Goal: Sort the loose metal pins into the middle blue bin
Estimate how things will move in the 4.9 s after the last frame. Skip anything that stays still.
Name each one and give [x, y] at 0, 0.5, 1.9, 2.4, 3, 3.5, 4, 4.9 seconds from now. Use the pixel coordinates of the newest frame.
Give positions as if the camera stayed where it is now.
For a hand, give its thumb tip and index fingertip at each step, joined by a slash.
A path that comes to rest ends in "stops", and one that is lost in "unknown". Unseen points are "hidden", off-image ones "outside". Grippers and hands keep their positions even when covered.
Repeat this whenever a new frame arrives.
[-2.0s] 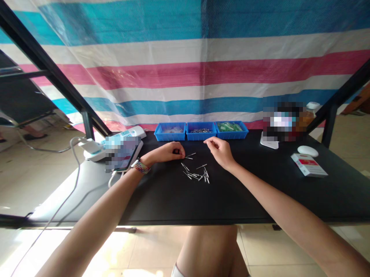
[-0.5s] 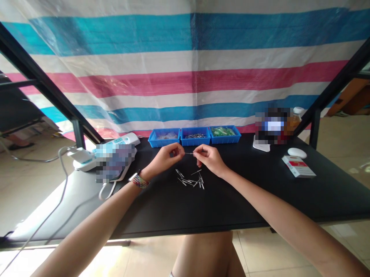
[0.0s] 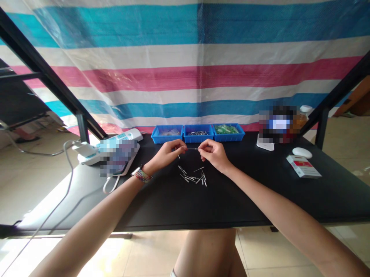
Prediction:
thin metal pin: [179, 157] [180, 151] [193, 149] [193, 151] [199, 133] hidden hidden hidden
thin metal pin: [199, 169] [199, 169] [199, 169] [199, 169] [199, 169] [199, 169] [198, 170] [194, 153]
left hand: [186, 147]/[185, 151] [179, 155]/[177, 155] [188, 152]/[187, 151] [188, 150]/[185, 153] [186, 148]/[183, 152] [182, 164]/[187, 164] [188, 163]/[190, 164] [189, 154]/[189, 157]
right hand: [197, 149]/[201, 149] [207, 141]/[204, 142] [196, 149]/[198, 153] [196, 154]/[199, 153] [203, 137]/[205, 138] [198, 160]/[198, 161] [204, 168]/[201, 168] [196, 156]/[198, 153]

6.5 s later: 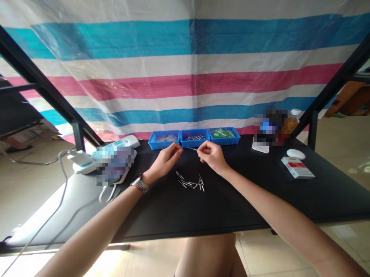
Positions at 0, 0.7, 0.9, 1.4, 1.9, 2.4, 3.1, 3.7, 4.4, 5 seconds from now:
thin metal pin: hidden hidden [200, 178] [199, 167] [191, 157] [192, 159] [192, 158] [192, 158] [201, 140] hidden
left hand: [182, 151]/[182, 154] [184, 154]/[183, 158] [183, 154]/[183, 157] [185, 155]/[184, 158] [188, 159]/[188, 158] [188, 161]/[187, 163] [188, 159]/[187, 160] [187, 158]/[185, 161] [182, 152]/[180, 157] [185, 157]/[183, 162]
right hand: [196, 151]/[200, 152] [201, 179]/[205, 175] [205, 186]/[206, 177] [205, 169]/[204, 168] [195, 158]/[195, 158] [194, 156]/[196, 156] [193, 157]/[197, 158] [194, 161]/[197, 159] [203, 143]/[206, 144] [202, 184]/[198, 182]

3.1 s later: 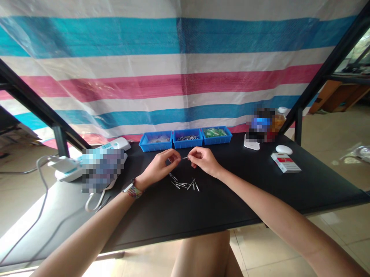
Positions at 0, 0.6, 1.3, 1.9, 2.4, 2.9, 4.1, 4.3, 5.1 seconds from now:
thin metal pin: [184, 158] [185, 159] [194, 140] hidden hidden hidden hidden hidden hidden
thin metal pin: hidden hidden hidden [193, 187] [192, 174] hidden hidden hidden hidden
left hand: [180, 160]/[180, 160] [180, 159]/[178, 162] [175, 153]/[172, 158] [177, 158]/[176, 163] [176, 159]/[176, 163] stops
right hand: [186, 158]/[190, 158] [187, 161]/[190, 159] [196, 143]/[199, 144] [196, 184]/[192, 183] [195, 175]/[194, 176] [195, 154]/[187, 155] [200, 151]/[191, 152] [200, 148]/[192, 143] [198, 149]/[193, 140]

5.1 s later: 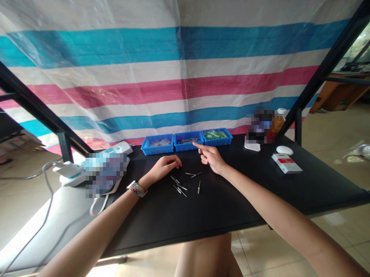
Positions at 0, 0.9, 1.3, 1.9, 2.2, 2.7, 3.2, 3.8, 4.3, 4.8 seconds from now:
thin metal pin: hidden [188, 157] [186, 160] [185, 158] [184, 160] [184, 158] [184, 159] [193, 143] hidden hidden
thin metal pin: [190, 174] [190, 174] [190, 174] [190, 174] [190, 174] [190, 174] [190, 174] [190, 174] [190, 174] [186, 162]
left hand: [179, 163]/[181, 167] [182, 161]/[183, 159] [186, 162]/[185, 163] [184, 160]/[181, 162] [182, 160]/[179, 167] [182, 161]/[180, 161] [181, 158]/[178, 165] [178, 155]/[178, 164] [179, 158]/[172, 167] [180, 158]/[175, 167]
right hand: [199, 152]/[194, 143] [192, 156]/[185, 153] [188, 164]/[181, 155] [187, 159]/[189, 158] [187, 161]/[188, 160] [188, 157]/[190, 160] [189, 161]/[191, 160] [195, 146]/[196, 145] [188, 174]/[187, 171] [189, 161]/[187, 162]

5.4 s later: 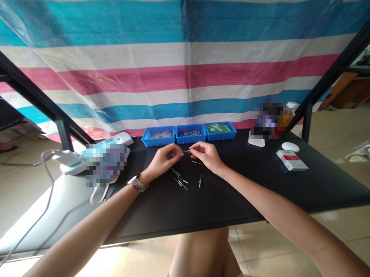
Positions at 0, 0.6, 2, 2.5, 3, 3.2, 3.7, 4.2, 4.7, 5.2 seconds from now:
thin metal pin: [197, 162] [197, 162] [197, 162] [195, 163] [186, 152] stops
left hand: [184, 154]/[181, 155] [183, 152]/[180, 160] [178, 151]/[177, 161] [177, 149]/[178, 161] [184, 156]/[184, 152] [183, 155]/[181, 157] [182, 153]/[179, 157] stops
right hand: [187, 151]/[190, 150] [189, 152]/[193, 152] [202, 136]/[201, 135] [195, 165]/[189, 165] [190, 152]/[193, 151] [188, 154]/[192, 153] [188, 154]/[193, 155] stops

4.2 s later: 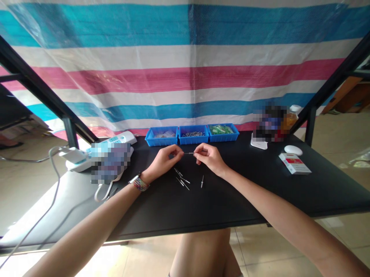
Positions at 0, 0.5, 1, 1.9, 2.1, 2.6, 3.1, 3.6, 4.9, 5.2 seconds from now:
thin metal pin: [178, 172] [178, 172] [178, 172] [178, 172] [178, 172] [184, 169] [188, 165] [188, 154] stops
thin metal pin: hidden hidden [180, 176] [180, 176] [180, 176] [186, 172] [186, 169] stops
right hand: [192, 155]/[196, 154] [192, 158]/[196, 155] [192, 157]/[197, 156] [194, 153]/[190, 155] [184, 170]/[174, 173] [186, 166]/[179, 168] [191, 165]/[189, 166] [191, 155]/[190, 151] [191, 154]/[194, 153] [190, 153]/[194, 154]

